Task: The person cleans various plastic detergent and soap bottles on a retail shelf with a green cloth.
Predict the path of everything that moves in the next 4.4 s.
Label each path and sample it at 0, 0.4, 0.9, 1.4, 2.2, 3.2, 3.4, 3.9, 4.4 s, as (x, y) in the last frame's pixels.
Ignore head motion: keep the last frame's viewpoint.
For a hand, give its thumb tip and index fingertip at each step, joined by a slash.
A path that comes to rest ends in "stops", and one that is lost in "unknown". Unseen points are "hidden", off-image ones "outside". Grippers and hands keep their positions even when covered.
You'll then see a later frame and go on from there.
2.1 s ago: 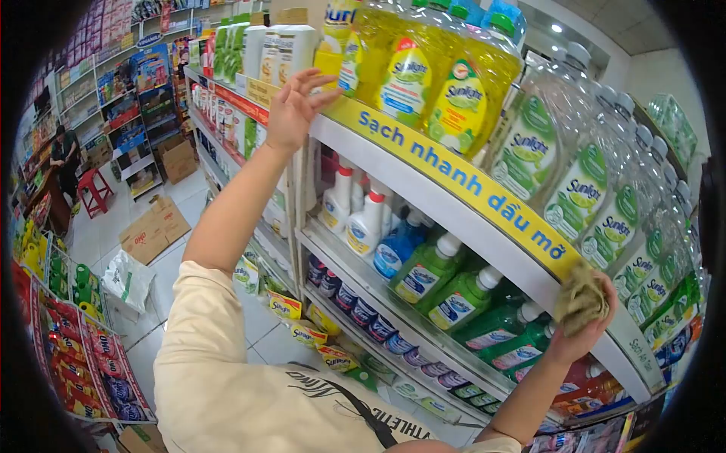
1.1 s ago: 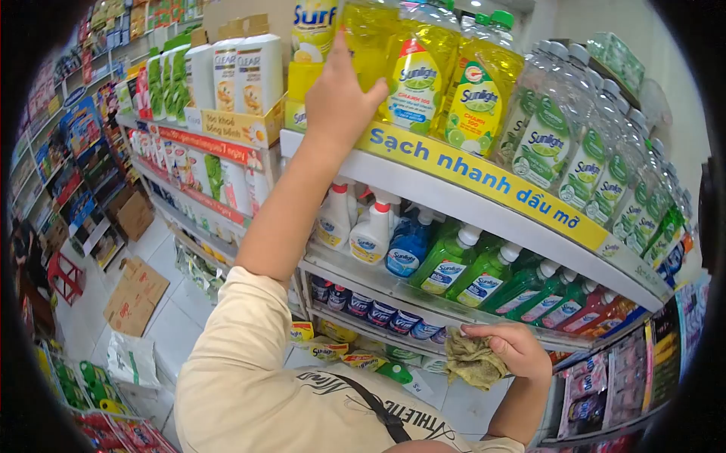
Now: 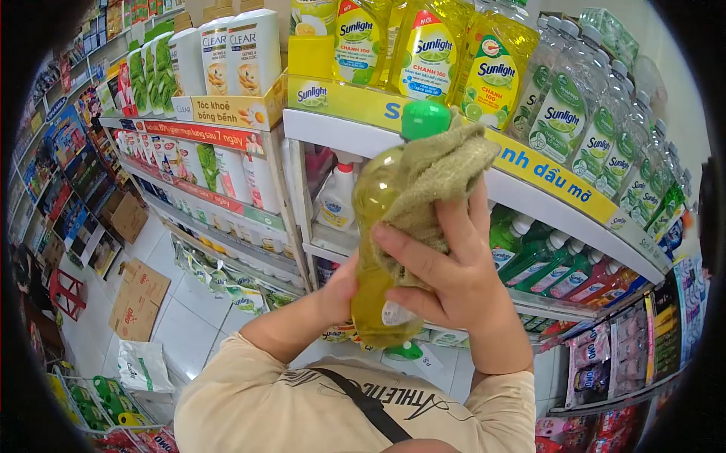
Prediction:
green cloth: (437, 187) (452, 208) (486, 290) (561, 334) (628, 303) (533, 358) (601, 290) (555, 345) (536, 350)
yellow Sunlight dish soap bottle: (388, 232) (420, 227) (481, 225) (544, 255) (558, 322) (503, 287) (548, 353) (511, 330) (496, 352)
left hand: (349, 275)/(411, 221) (382, 274)/(425, 234) (447, 264)/(475, 250) (540, 343)/(548, 286) (558, 362)/(555, 316) (506, 341)/(534, 291) (564, 385)/(567, 323) (513, 359)/(541, 307) (501, 337)/(510, 306)
right hand: (388, 295)/(376, 237) (402, 287)/(396, 245) (444, 365)/(438, 321) (530, 395)/(542, 358) (615, 352)/(621, 301) (524, 393)/(533, 372) (574, 338)/(595, 307) (528, 392)/(547, 366) (535, 386)/(522, 378)

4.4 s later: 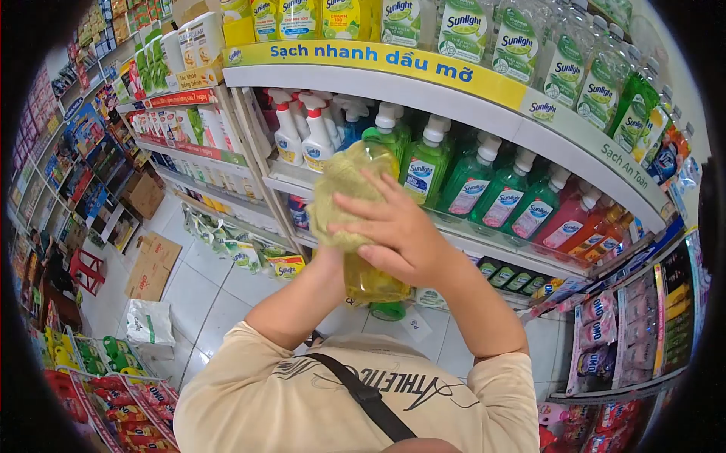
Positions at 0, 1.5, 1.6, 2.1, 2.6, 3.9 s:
green cloth: (344, 195) (459, 150) (481, 150) (368, 152) (275, 158) (287, 124)
yellow Sunlight dish soap bottle: (374, 243) (416, 240) (420, 236) (350, 185) (218, 99) (224, 30)
left hand: (336, 198)/(369, 181) (422, 296)/(407, 201) (412, 301)/(412, 206) (327, 222)/(341, 150) (182, 114)/(205, 70) (186, 3)/(152, 0)
right hand: (363, 255)/(337, 232) (448, 175)/(468, 115) (471, 164)/(483, 120) (362, 183)/(370, 133) (284, 184)/(263, 152) (284, 144)/(277, 117)

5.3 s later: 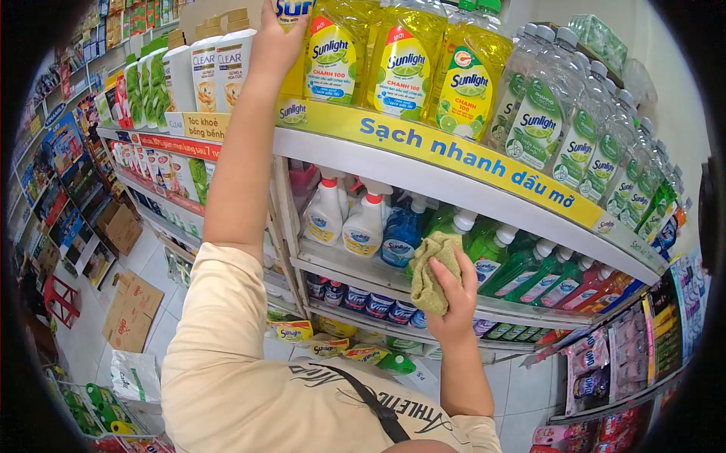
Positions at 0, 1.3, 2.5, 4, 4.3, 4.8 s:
green cloth: (434, 270) (416, 311) (582, 435) (608, 447) hidden hidden
yellow Surf dish soap bottle: (293, 34) (411, 185) (591, 370) (627, 407) (611, 426) (600, 426)
left hand: (304, 16)/(268, 2) (382, 255)/(403, 191) (597, 386)/(605, 350) outside/(608, 410) outside/(589, 431) (576, 443)/outside
right hand: (421, 291)/(430, 260) (398, 325)/(386, 300) (557, 452)/(586, 430) (600, 447)/(618, 424) unknown

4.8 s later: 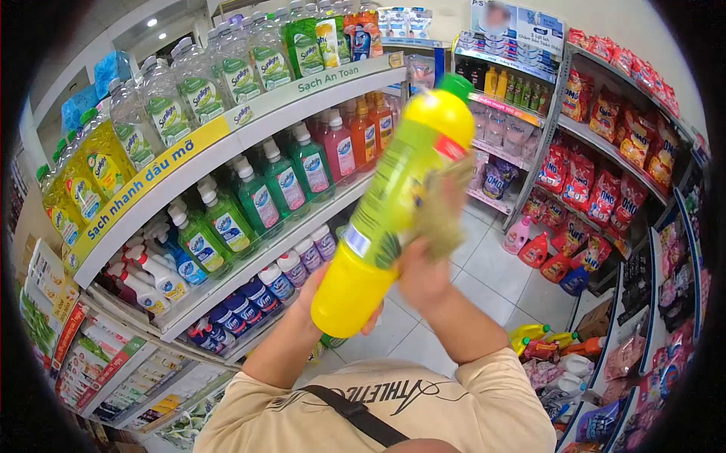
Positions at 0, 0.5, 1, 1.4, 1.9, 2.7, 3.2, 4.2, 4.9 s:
green cloth: (442, 210) (390, 208) (360, 178) (284, 222) (198, 257) (123, 319) (121, 309) (141, 291) (127, 322)
yellow Surf dish soap bottle: (391, 210) (369, 189) (328, 219) (267, 230) (171, 261) (115, 333) (114, 326) (133, 309) (123, 343)
left hand: (320, 256)/(383, 269) (351, 280)/(324, 228) (300, 302)/(319, 257) (229, 318)/(288, 286) (167, 310)/(148, 281) (107, 336)/(81, 326) (108, 320)/(82, 316) (128, 291)/(101, 291) (115, 336)/(87, 336)
right hand: (420, 235)/(436, 177) (358, 247)/(369, 196) (341, 219)/(359, 157) (265, 274)/(256, 223) (184, 309)/(171, 265) (133, 361)/(117, 332) (131, 348)/(114, 322) (152, 321)/(127, 301) (141, 358)/(121, 340)

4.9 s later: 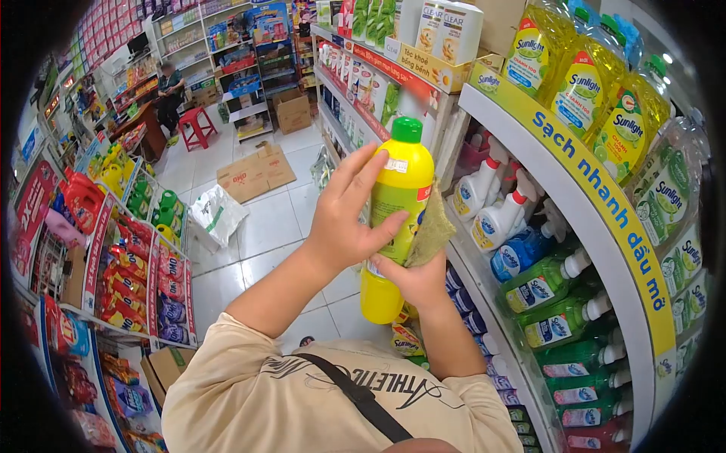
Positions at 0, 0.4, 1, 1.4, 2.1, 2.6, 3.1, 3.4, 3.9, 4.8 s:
green cloth: (432, 229) (434, 219) (468, 171) (353, 228) (349, 282) (295, 222) (260, 249) (274, 223) (309, 201) (313, 162)
yellow Surf dish soap bottle: (396, 217) (400, 200) (402, 210) (319, 158) (408, 233) (302, 208) outside outside outside (497, 20)
left hand: (401, 214)/(383, 153) (359, 244)/(347, 186) (333, 287)/(386, 252) (294, 233)/(352, 204) (358, 234)/(386, 244) (300, 222)/(305, 219) (270, 244)/(273, 236) (281, 215)/(284, 206) (315, 194)/(318, 187) (319, 158)/(328, 154)
right hand: (376, 257)/(402, 210) (366, 232)/(395, 194) (433, 195)/(445, 151) (327, 288)/(343, 212) (357, 265)/(397, 190) (280, 241)/(305, 159) outside outside outside (474, 1)/outside

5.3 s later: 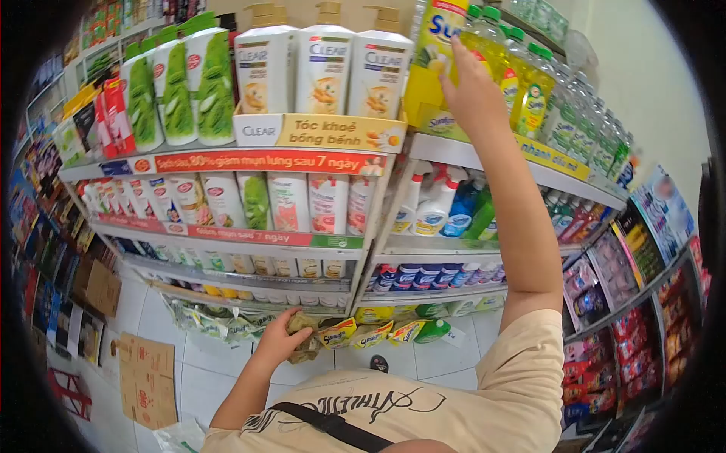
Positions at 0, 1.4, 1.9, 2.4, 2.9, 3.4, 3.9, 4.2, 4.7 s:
green cloth: (302, 336) (457, 312) (521, 343) (556, 393) (570, 340) (550, 346) (571, 406) (561, 392) (515, 370)
clear Sunlight dish soap bottle: (564, 113) (586, 127) (511, 304) (541, 362) (545, 321) (513, 346) (537, 434) (527, 426) (480, 363)
left hand: (310, 331)/(299, 311) (455, 310)/(440, 304) (523, 355)/(520, 340) (559, 381)/(542, 403) (572, 329)/(563, 348) (549, 337)/(528, 351) (572, 403)/(553, 425) (568, 402)/(546, 425) (513, 367)/(489, 376)
right hand: (446, 74)/(458, 39) (623, 122)/(622, 110) (542, 302)/(523, 267) (579, 354)/(560, 337) (576, 321)/(562, 292) (532, 313)/(519, 321) (497, 341)/(495, 337) (489, 375)/(483, 373) (516, 351)/(497, 341)

